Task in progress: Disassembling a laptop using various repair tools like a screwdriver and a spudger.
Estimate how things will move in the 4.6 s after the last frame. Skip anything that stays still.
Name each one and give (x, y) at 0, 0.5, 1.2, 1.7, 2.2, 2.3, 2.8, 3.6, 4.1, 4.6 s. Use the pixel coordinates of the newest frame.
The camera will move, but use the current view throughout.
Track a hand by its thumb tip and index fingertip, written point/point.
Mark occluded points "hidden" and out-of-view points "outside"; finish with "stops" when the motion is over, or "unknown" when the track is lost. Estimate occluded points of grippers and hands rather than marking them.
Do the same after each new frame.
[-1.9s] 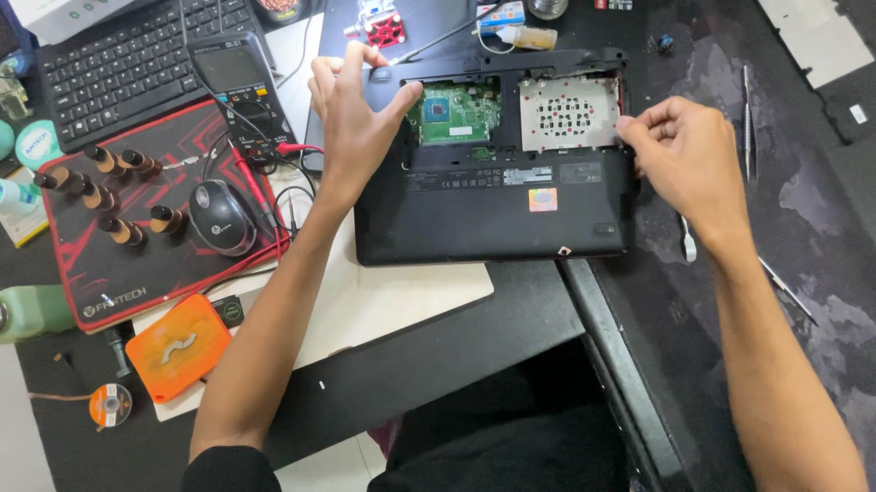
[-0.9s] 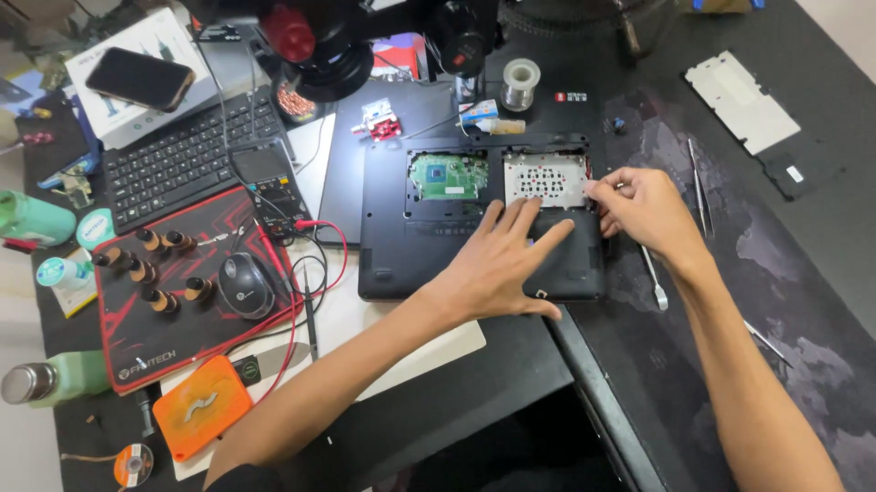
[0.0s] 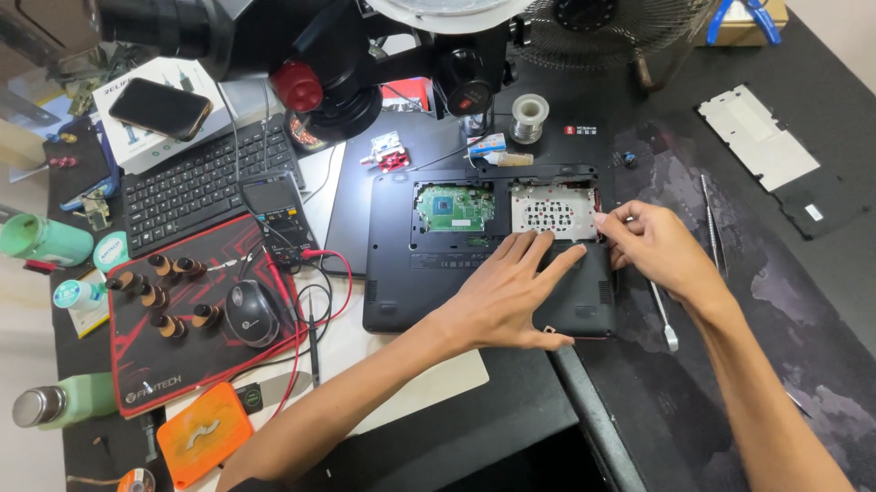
black laptop bottom case: (490, 253) (487, 252) (508, 236) (493, 232) (548, 208) (562, 274) (703, 259) outside (865, 331) outside
left hand: (569, 344)/(577, 245) (565, 343)/(573, 245) (534, 325)/(522, 216) (374, 227)/(365, 201) (384, 191)/(419, 145) (392, 168)/(479, 148) (591, 160)/(637, 173) (773, 247)/(755, 234) (755, 283)/(762, 256) (705, 287)/(714, 267)
right hand: (601, 223)/(602, 231) (601, 239)/(604, 238) (622, 243)/(615, 214) (632, 229)/(612, 200) (718, 355)/(764, 304) (719, 394)/(754, 349) outside outside outside outside

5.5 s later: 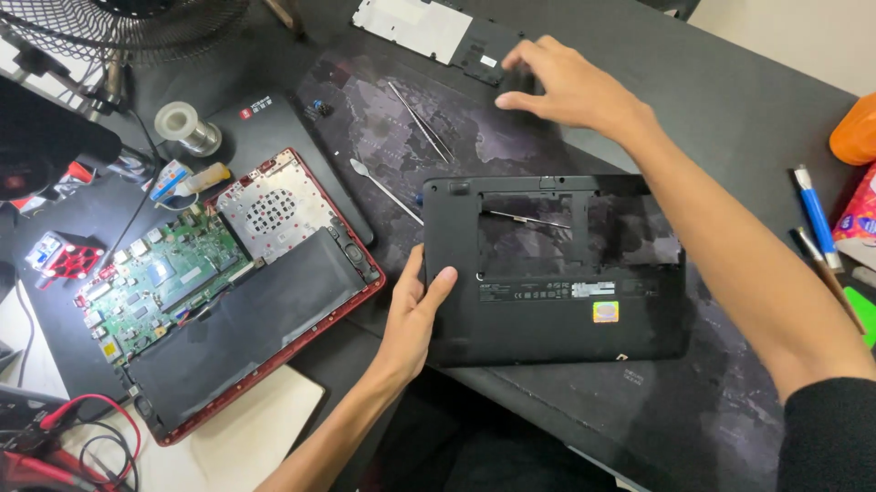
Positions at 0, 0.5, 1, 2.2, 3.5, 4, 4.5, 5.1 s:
black laptop bottom case: (554, 272) (536, 273) (540, 274) (540, 267) stops
black access panel with silver lining: (441, 34) (563, 83) (679, 131) (554, 219) (556, 197) (558, 203) (550, 207) (549, 205)
left hand: (453, 271)/(452, 237) (443, 255)/(443, 224) (454, 263)/(419, 213) (560, 352)/(527, 266) (497, 257)/(489, 216) (500, 258)/(488, 215) (514, 238)/(487, 193) (500, 235)/(484, 188)

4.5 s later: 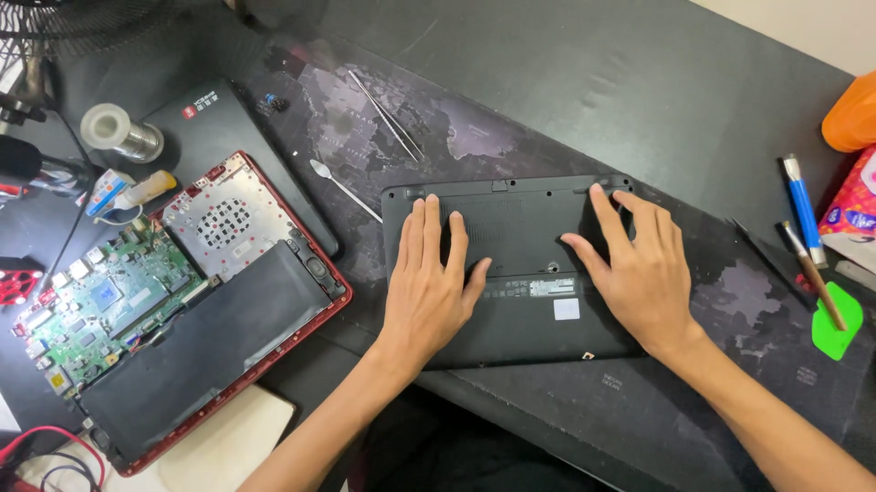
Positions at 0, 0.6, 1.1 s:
right hand: (569, 241)/(599, 192) (559, 247)/(595, 188) (503, 261)/(531, 194)

